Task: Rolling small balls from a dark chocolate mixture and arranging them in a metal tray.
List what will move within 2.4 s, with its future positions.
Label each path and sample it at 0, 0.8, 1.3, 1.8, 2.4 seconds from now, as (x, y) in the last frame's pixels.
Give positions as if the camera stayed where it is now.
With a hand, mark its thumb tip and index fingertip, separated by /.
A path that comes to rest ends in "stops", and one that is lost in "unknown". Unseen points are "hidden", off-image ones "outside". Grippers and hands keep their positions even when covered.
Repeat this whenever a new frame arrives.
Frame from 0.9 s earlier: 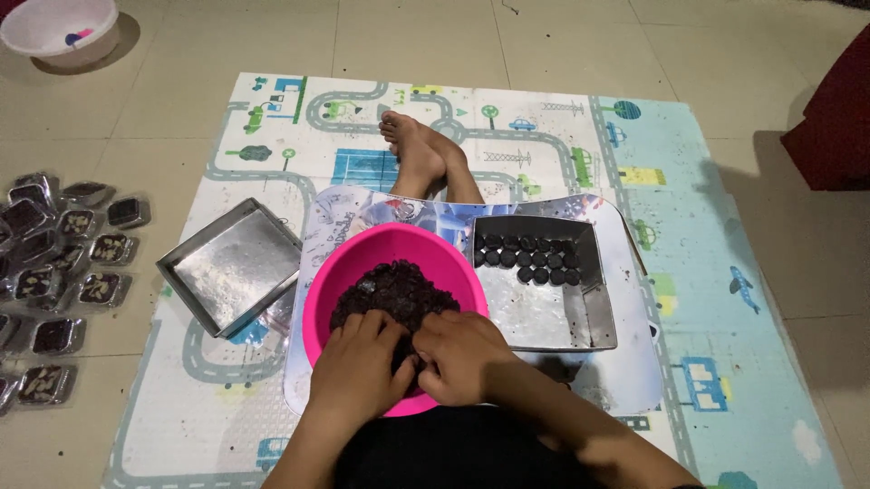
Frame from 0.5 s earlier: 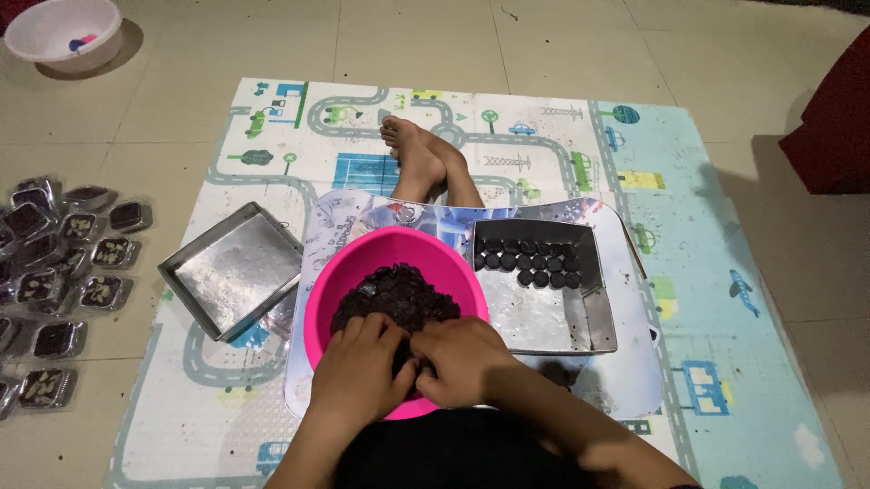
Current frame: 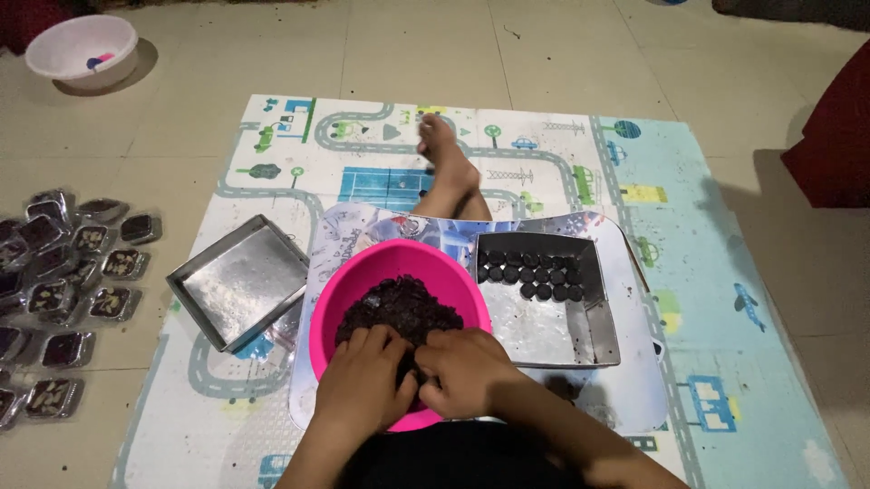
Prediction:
left hand: (409, 378)/(401, 352) (411, 371)/(399, 347) (416, 365)/(400, 341) (364, 283)/(369, 269) (361, 235)/(389, 232)
right hand: (430, 384)/(438, 379) (434, 408)/(441, 389) (439, 347)/(452, 344) (423, 352)/(432, 345) (427, 337)/(416, 332)

